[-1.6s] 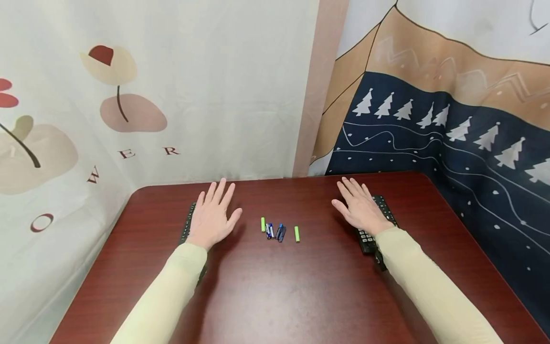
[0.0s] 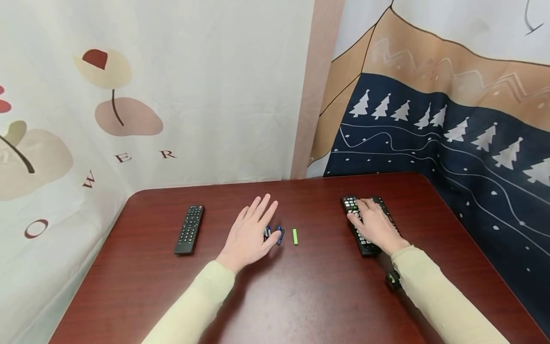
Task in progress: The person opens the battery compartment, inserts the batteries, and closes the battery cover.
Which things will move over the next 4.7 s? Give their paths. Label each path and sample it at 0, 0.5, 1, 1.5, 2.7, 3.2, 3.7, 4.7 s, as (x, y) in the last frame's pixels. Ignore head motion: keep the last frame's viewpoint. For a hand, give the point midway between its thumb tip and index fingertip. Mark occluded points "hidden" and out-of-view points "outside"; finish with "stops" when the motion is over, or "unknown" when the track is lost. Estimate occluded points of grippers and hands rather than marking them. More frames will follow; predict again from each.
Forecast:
long black remote control: (359, 227) (359, 227) (357, 225) (354, 225) (327, 224) (318, 226) (313, 226) (309, 224)
left hand: (270, 217) (281, 225) (287, 231) unknown
right hand: (347, 207) (348, 210) (347, 213) (345, 213) (320, 211) (313, 211) (308, 211) (304, 209)

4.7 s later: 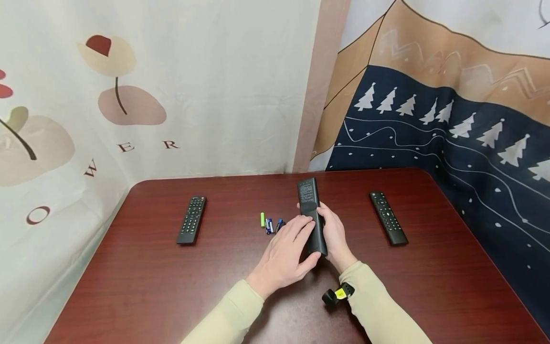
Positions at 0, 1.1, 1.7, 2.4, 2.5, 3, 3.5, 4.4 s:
black battery cover: (314, 235) (311, 234) (310, 236) (309, 237) (310, 237) (308, 237) (305, 237) (289, 236)
left hand: (309, 238) (307, 238) (305, 239) (307, 239) (308, 240) (306, 239) (303, 239) (287, 235)

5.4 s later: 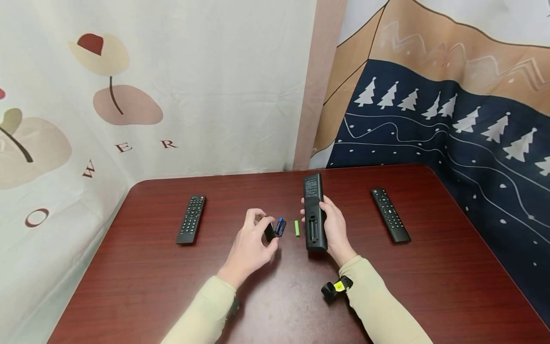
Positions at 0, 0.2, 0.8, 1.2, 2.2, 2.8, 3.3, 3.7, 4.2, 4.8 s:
black battery cover: (269, 232) (268, 233) (259, 233) (257, 231) (257, 228) hidden hidden hidden hidden hidden
left hand: (267, 231) (265, 231) (256, 230) (252, 232) (252, 228) (254, 222) stops

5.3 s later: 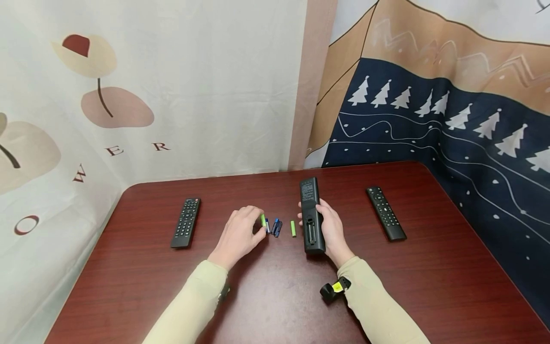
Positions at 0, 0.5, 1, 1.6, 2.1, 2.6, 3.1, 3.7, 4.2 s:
green battery: (263, 221) (271, 223) (280, 225) (289, 228) (297, 233) (304, 235) (308, 236) stops
left hand: (254, 225) (263, 225) (271, 228) (281, 231) (289, 236) (296, 238) (301, 240) stops

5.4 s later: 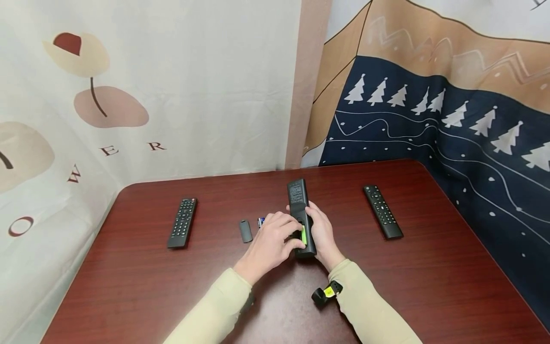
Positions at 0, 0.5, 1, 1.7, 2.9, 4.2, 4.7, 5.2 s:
left hand: (297, 240) (293, 238) (295, 237) (291, 233) (286, 233) (283, 237) (283, 234) (286, 231)
right hand: (294, 204) (290, 207) (296, 205) (303, 201) stops

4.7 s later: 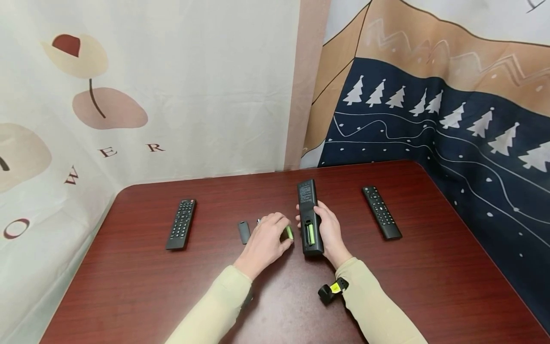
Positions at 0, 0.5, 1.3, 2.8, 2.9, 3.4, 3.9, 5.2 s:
green battery: (290, 233) (292, 230) (298, 227) (304, 231) (303, 231) (303, 233) (304, 233) (307, 234)
left hand: (283, 235) (285, 232) (292, 229) (298, 232) (298, 232) (298, 233) (299, 235) (304, 240)

